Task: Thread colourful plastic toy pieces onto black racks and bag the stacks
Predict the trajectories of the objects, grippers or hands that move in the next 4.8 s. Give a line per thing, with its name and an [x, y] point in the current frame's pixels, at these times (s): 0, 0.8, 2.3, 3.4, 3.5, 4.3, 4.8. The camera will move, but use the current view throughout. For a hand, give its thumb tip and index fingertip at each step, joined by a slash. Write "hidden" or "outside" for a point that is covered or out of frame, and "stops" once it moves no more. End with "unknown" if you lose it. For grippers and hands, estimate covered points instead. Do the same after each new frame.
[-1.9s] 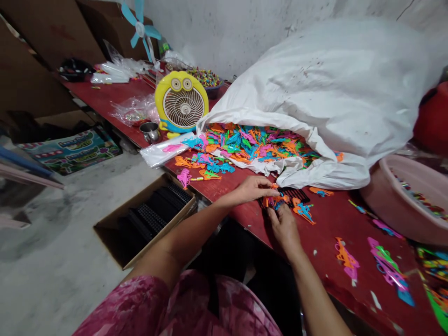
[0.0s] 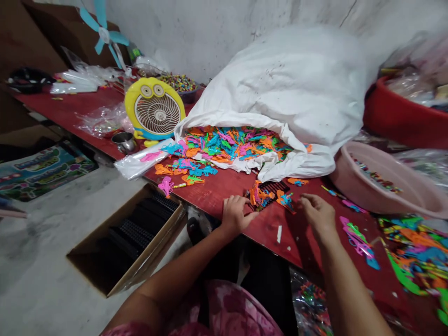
black plastic grid rack: [270, 191] [260, 192] [263, 192] stops
pink and orange toy gun bunch: [253, 196] [236, 178] stops
orange and blue toy gun bunch: [260, 197] [238, 182] stops
orange and blue toy gun bunch: [285, 200] [289, 206] [283, 205] [282, 208] [287, 212] [310, 220] [315, 222]
small pink plastic piece: hidden [337, 240] [294, 229] hidden hidden [280, 221] [284, 223]
left hand: [257, 210]/[249, 203] [235, 198]/[234, 196] [296, 210]/[288, 210] [287, 218]/[279, 217] [288, 222]/[280, 222] [291, 222]/[288, 216] [296, 228]/[295, 224]

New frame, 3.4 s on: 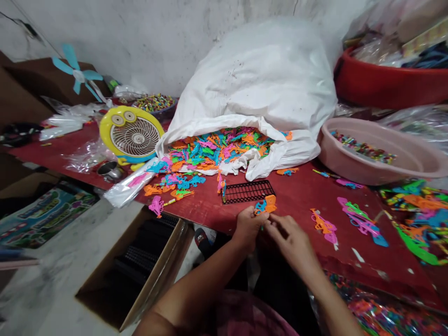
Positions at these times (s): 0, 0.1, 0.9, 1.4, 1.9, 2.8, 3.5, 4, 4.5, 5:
orange and blue toy gun bunch: [265, 205] [271, 208] [294, 212] [297, 213] [295, 217] [289, 221] [257, 198] [255, 202] [247, 183] [237, 171]
small pink plastic piece: hidden hidden [269, 218] [273, 219] [275, 221] [271, 222] [260, 211] hidden hidden hidden
left hand: [273, 213]/[268, 214] [275, 218]/[269, 219] [277, 217]/[276, 211] [282, 222]/[283, 218] [282, 225]/[284, 219] [276, 227]/[280, 219] [261, 213]/[268, 220] [255, 213]/[254, 207] [229, 208]/[224, 207] [220, 200]/[224, 197]
right hand: [270, 222]/[269, 218] [276, 217]/[277, 205] [290, 218]/[294, 215] [293, 220]/[299, 216] [290, 223]/[298, 219] [281, 227]/[279, 229] [270, 212]/[265, 207] [253, 210]/[251, 205] [245, 189]/[246, 188] [234, 179]/[235, 177]

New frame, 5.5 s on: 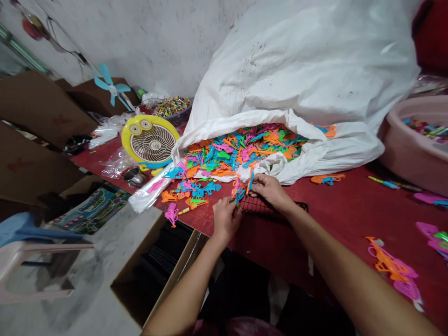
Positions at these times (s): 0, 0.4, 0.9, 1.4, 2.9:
black plastic grid rack: [270, 205] [269, 215] [270, 223] [270, 225] [275, 230]
orange and blue toy gun bunch: [250, 182] [255, 180] [260, 180] [258, 183] [250, 191]
left hand: [239, 208]/[240, 209] [238, 205]/[240, 208] [239, 203]/[242, 207] [240, 203]/[247, 199] [241, 209]/[237, 212]
right hand: [248, 187]/[250, 184] [251, 188]/[252, 184] [254, 187]/[255, 183] [254, 190]/[253, 184] [324, 202]/[317, 197]

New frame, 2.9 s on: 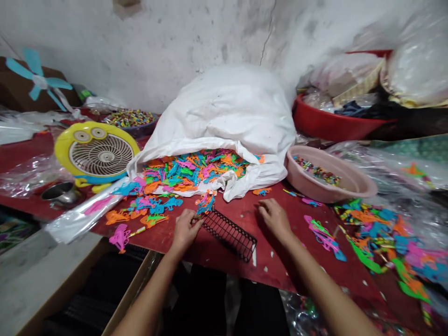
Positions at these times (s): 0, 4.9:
black plastic grid rack: [230, 233] [248, 225]
pink and orange toy gun bunch: [204, 201] [218, 213]
orange and blue toy gun bunch: [206, 203] [222, 217]
orange and blue toy gun bunch: [210, 203] [224, 211]
left hand: [202, 220]/[198, 223] [217, 243]/[218, 240]

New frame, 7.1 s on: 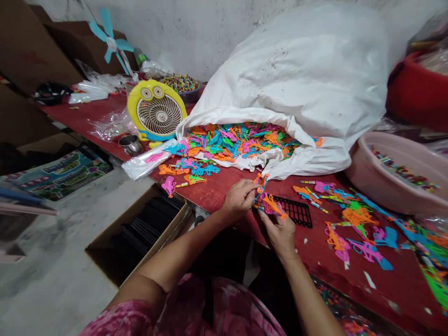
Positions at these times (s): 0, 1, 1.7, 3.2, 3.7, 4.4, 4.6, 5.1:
black plastic grid rack: [286, 210] [281, 209] [286, 206] [316, 208] [337, 216] [340, 213] [401, 220] [317, 208]
orange and magenta toy gun bunch: [271, 205] [268, 201] [265, 195] [265, 182] [271, 188] [267, 187] stops
left hand: [254, 192]/[263, 186] [252, 206]/[251, 201] [253, 206]/[253, 205] [269, 196]/[271, 193] [275, 197]/[279, 186] [270, 196]/[280, 193] [273, 201]/[285, 186] [257, 204]/[252, 187]
right hand: [261, 212]/[262, 207] [259, 209]/[261, 215] [259, 206]/[259, 208] [254, 206]/[253, 208] [259, 211]/[255, 206] [257, 210]/[253, 209] [274, 215]/[268, 207] [367, 224]/[359, 215]

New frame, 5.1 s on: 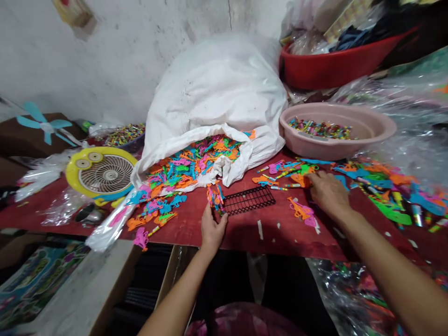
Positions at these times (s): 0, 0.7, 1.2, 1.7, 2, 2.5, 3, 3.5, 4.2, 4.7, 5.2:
black plastic grid rack: [248, 200] [222, 208] [222, 208] [222, 208] [222, 208] [221, 211] [215, 213] [213, 215] [216, 214] [222, 209] [236, 204]
orange toy gun bunch: [302, 178] [275, 192] [234, 217] [231, 210] [240, 198] [232, 184] [230, 184] [229, 186] [224, 185] [217, 184] [215, 185]
left hand: [225, 213]/[214, 200] [214, 214]/[203, 202] [241, 230]/[250, 234] [236, 220]/[237, 215] [228, 215]/[228, 209] [219, 209]/[210, 200] [218, 206]/[215, 204] [215, 207]/[215, 207] [224, 182]/[225, 183] [220, 181]/[220, 185] [222, 182]/[217, 180]
right hand: [314, 184]/[307, 179] [282, 186]/[274, 182] [240, 212]/[230, 206] [236, 217]/[231, 216] [235, 203]/[232, 200] [228, 191]/[226, 188] [225, 192]/[224, 191] [226, 194]/[225, 193] [226, 195]/[227, 193] [254, 199]/[250, 195] [352, 188]/[346, 181]

